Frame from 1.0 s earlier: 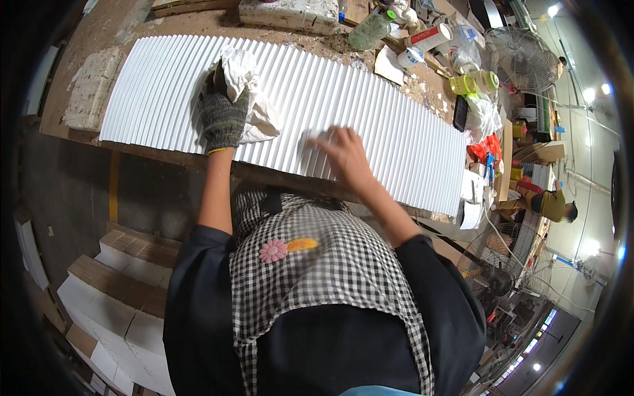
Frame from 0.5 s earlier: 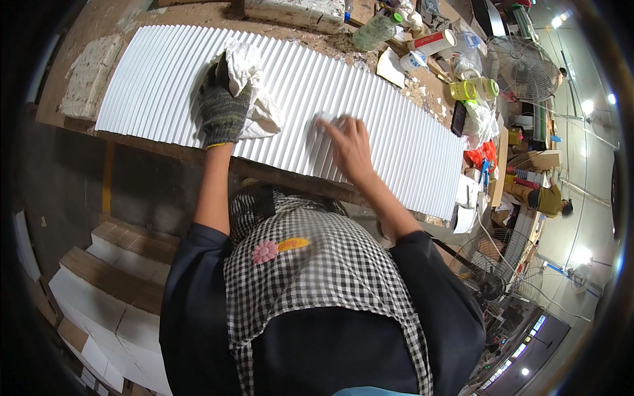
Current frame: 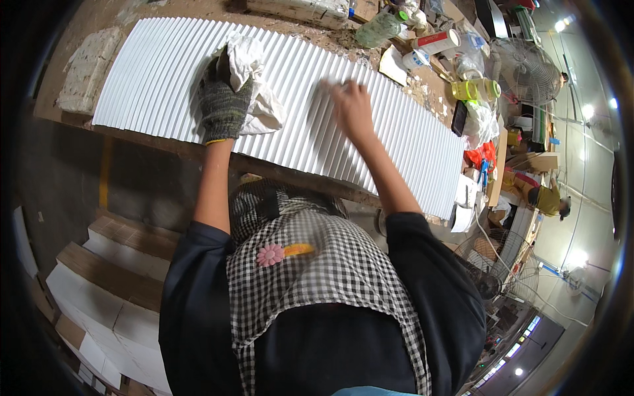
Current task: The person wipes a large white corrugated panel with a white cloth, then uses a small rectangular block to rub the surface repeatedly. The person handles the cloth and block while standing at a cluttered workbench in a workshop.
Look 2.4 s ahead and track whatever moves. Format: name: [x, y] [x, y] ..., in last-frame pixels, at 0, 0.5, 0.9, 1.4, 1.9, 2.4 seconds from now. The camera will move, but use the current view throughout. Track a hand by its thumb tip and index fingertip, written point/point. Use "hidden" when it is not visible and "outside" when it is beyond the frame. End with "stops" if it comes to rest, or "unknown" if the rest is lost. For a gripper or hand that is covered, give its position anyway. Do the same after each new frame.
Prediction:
crumpled white cloth: [254, 87] [254, 84] [255, 86] [252, 88] [236, 77] [222, 56]
small rectangular sanding block: [333, 86] [338, 66] [329, 77] [310, 130] [331, 78] [350, 144]
left hand: [251, 75]/[223, 53] [252, 75]/[223, 51] [255, 77]/[225, 49] [251, 79]/[227, 49] [235, 79]/[225, 28] [321, 134]/[341, 92]
right hand: [339, 100]/[324, 80] [347, 80]/[328, 64] [338, 92]/[319, 73] [322, 147]/[299, 128] [333, 96]/[321, 73] [341, 158]/[355, 137]

